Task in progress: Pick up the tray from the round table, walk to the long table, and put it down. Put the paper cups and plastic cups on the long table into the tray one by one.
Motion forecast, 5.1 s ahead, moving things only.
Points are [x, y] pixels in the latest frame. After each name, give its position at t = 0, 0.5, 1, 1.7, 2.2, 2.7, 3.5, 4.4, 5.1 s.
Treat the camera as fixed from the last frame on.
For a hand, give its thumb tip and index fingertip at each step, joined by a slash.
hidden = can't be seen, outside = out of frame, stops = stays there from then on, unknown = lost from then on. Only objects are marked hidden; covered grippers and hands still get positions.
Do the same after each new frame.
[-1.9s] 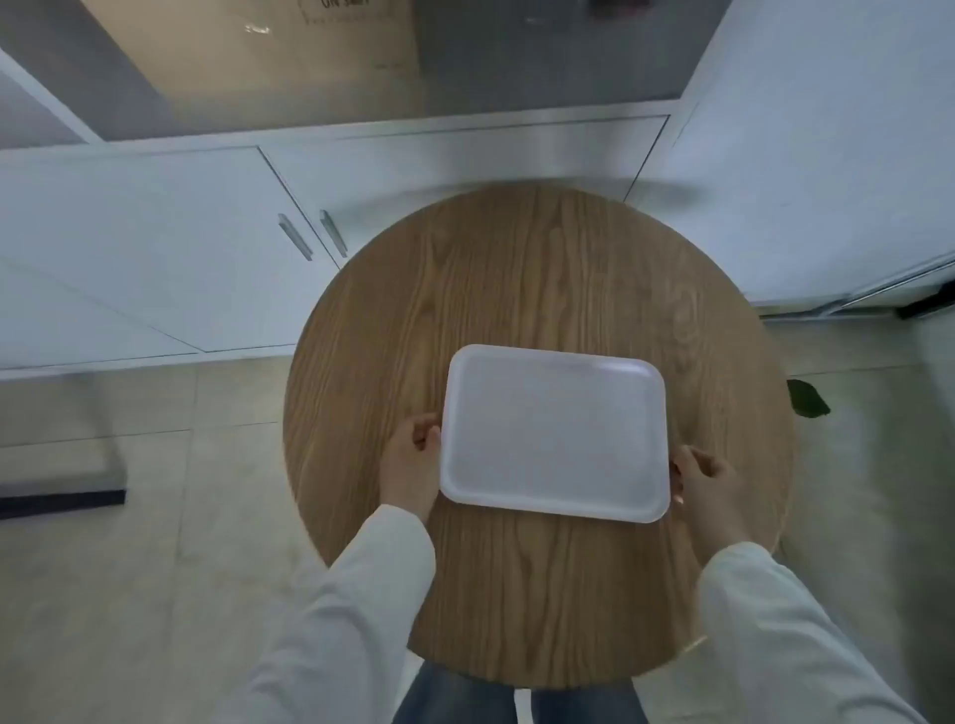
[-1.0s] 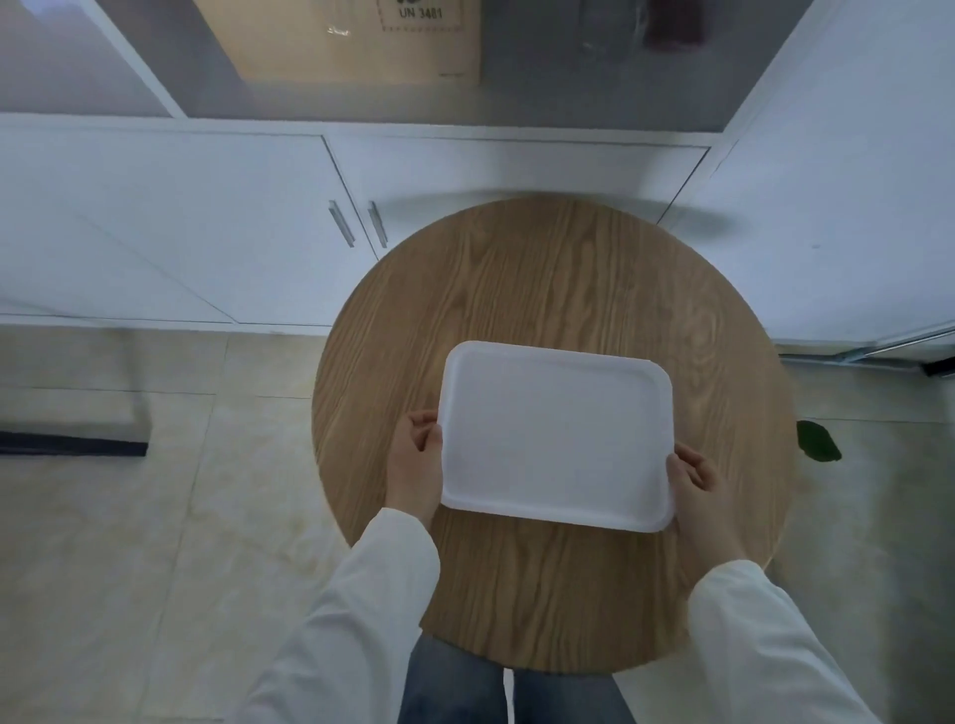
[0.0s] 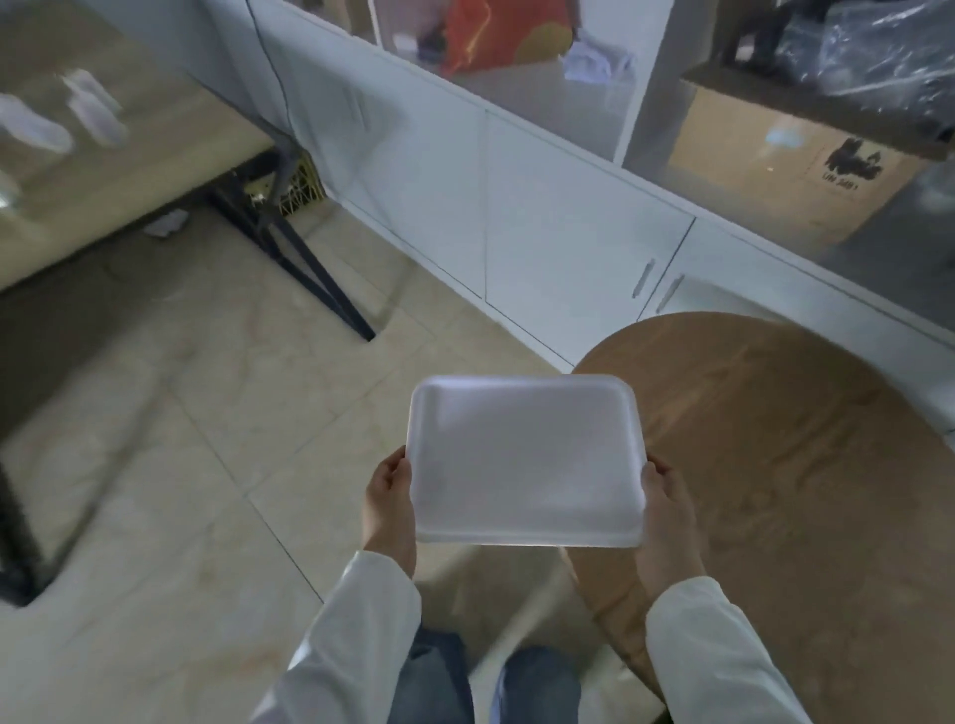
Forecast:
white plastic tray: [527, 461] [261, 401] [121, 370] outside outside outside outside outside outside
white paper cup: [4, 191] [4, 191] [4, 191] [4, 191] [4, 191] [4, 191] [19, 189] outside outside
left hand: [408, 462]/[419, 446] [149, 442]/[158, 423] [5, 433]/[29, 419] outside outside outside outside outside outside
right hand: [647, 463]/[631, 452] [366, 369]/[364, 362] [212, 321]/[209, 319] [74, 221]/[58, 229] outside outside outside outside outside

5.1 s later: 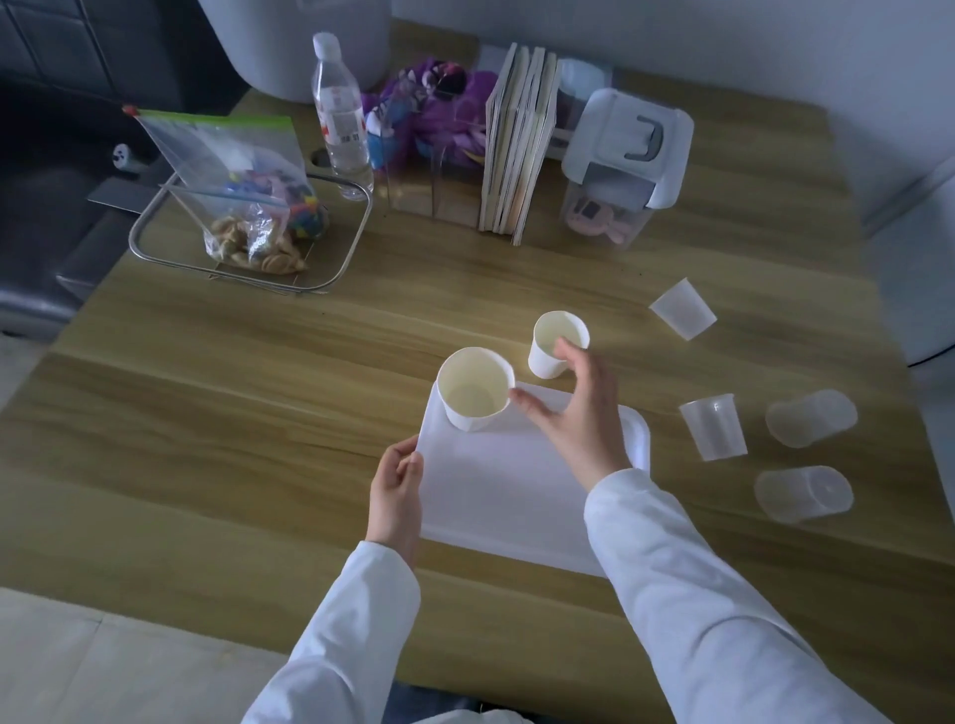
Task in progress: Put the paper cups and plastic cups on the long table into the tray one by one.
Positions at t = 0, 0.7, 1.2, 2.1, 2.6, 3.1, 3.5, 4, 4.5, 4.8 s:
white plastic tray: [525, 478] [479, 450] [513, 455] [532, 490] [558, 479] [574, 454] [584, 458] [621, 468] [603, 462] [598, 439]
white paper cup: [557, 342] [554, 349] [547, 302] [516, 391] [517, 354] stops
clear plastic cup: [713, 427] [713, 427] [713, 427] [713, 427] [713, 427] [691, 431] [690, 416] [599, 400] [572, 403] [558, 403]
left hand: [417, 454]/[432, 441] [372, 439]/[384, 423] [408, 432]/[421, 419] [434, 444]/[451, 435] [450, 435]/[465, 427] [479, 440]/[488, 427] [487, 443]/[498, 430] [513, 439]/[529, 426] [496, 428]/[509, 416] [492, 414]/[507, 401]
right hand: [505, 393]/[551, 341] [532, 356]/[573, 309] [515, 321]/[560, 243] [483, 425]/[525, 342] [664, 403]/[718, 374] [692, 406]/[736, 387] [709, 392]/[750, 362] [636, 421]/[669, 362] [606, 423]/[644, 349] [645, 392]/[687, 326]

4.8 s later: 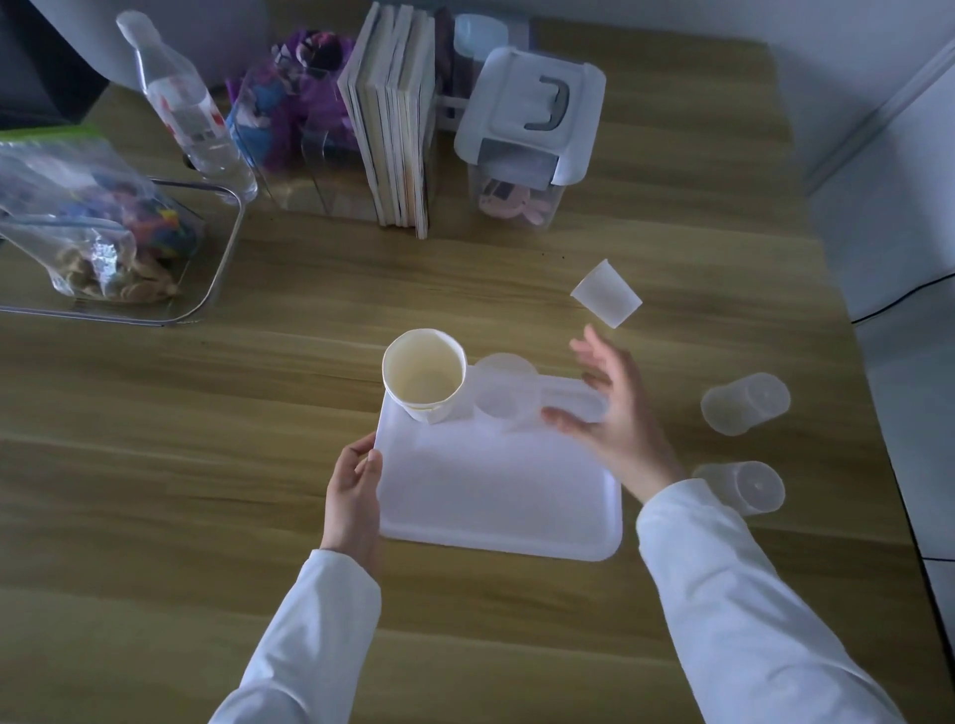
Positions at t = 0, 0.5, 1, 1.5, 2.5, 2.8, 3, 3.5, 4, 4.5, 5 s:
white plastic tray: [498, 464] [497, 414] [501, 404] [508, 435] [519, 477] [555, 460] [571, 450] [588, 450] [579, 461] [570, 467] [557, 457]
clear plastic cup: [606, 294] [603, 293] [607, 283] [547, 329] [539, 373] stops
clear plastic cup: [745, 403] [745, 403] [745, 403] [745, 403] [745, 403] [745, 405] [737, 405] [802, 360] [788, 388] [729, 422] [793, 449]
left hand: [377, 449]/[391, 434] [387, 407]/[400, 392] [391, 397]/[404, 381] [396, 416]/[409, 400] [393, 450]/[406, 436] [433, 442]/[443, 429] [455, 441]/[467, 427] [472, 445]/[481, 428] [454, 453]/[466, 436] [438, 455]/[452, 440] [431, 449]/[442, 436]
right hand: [534, 415]/[583, 329] [589, 298]/[626, 268] [590, 280]/[627, 259] [529, 355]/[561, 304] [637, 435]/[690, 380] [738, 408]/[780, 362] [742, 415]/[755, 367] [801, 360]/[809, 368] [737, 396]/[702, 397] [636, 440]/[676, 395] [642, 443]/[687, 377]

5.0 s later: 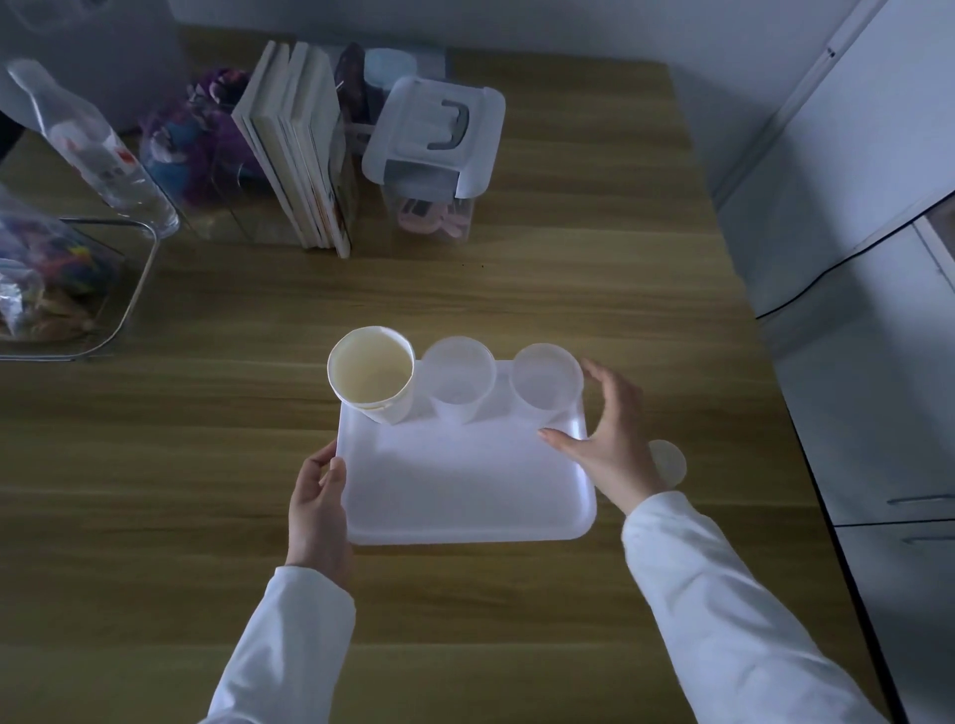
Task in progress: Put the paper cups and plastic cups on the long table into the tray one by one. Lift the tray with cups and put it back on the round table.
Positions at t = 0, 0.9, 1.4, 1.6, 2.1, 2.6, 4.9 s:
white plastic tray: [466, 452] [473, 451] [478, 458] [481, 460] [482, 462] [492, 458] hidden
clear plastic cup: [666, 463] [661, 388] [659, 359] [614, 357] [577, 383] hidden hidden
left hand: [339, 455]/[348, 441] [351, 454]/[356, 436] [353, 459]/[362, 444] [354, 461]/[365, 445] [357, 463]/[364, 444] [365, 463]/[376, 447] outside
right hand: [539, 430]/[578, 364] [665, 403]/[675, 389] [618, 381]/[627, 352] [565, 402]/[607, 343] [545, 426]/[587, 357] [632, 455]/[610, 457] unknown

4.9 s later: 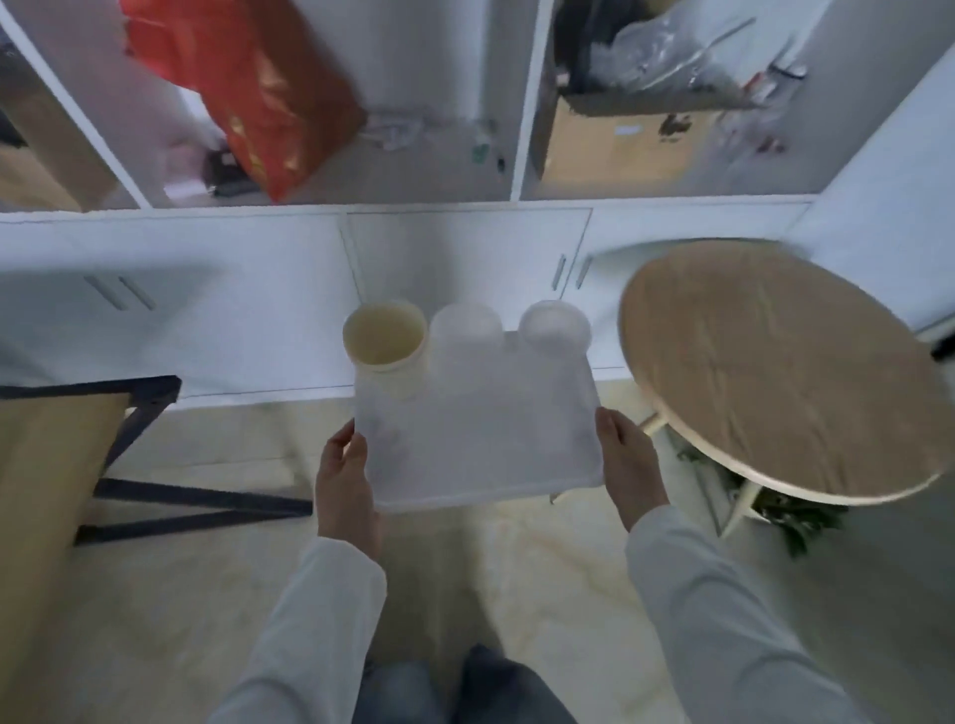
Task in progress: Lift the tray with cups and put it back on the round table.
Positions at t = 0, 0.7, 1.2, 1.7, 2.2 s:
white plastic tray: [477, 421] [799, 354] [846, 339] [845, 335] [804, 344]
left hand: [366, 426]/[364, 408] [701, 316]/[705, 304] [764, 302]/[771, 299] [779, 324]/[775, 317] [743, 337]/[738, 331]
right hand: [600, 410]/[579, 429] [925, 401]/[899, 404] [951, 378]/[935, 383] [928, 352]/[916, 358] [872, 355]/[863, 358]

